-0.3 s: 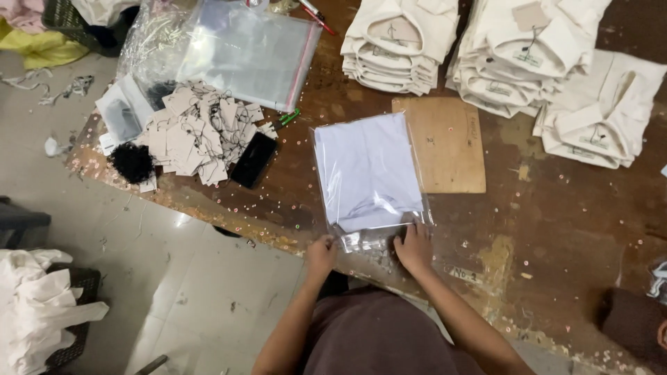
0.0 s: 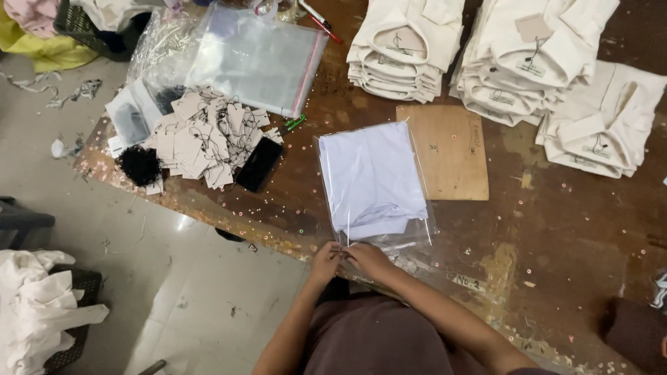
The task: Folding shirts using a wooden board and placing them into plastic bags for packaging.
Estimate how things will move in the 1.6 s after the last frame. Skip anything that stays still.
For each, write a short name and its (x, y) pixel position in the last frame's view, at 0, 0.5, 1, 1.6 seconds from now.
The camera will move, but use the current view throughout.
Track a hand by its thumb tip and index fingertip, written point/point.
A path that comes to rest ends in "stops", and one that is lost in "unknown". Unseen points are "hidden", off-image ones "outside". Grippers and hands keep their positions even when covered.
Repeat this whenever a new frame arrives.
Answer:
lavender shirt in clear plastic bag: (373, 184) (369, 186) (370, 190) (366, 198)
left hand: (340, 253)/(341, 246) (320, 237)/(325, 242) (319, 250)/(330, 242) (329, 240)/(324, 235)
right hand: (350, 263)/(347, 256) (394, 264)/(395, 258) (414, 255)/(417, 248) (416, 233)/(419, 226)

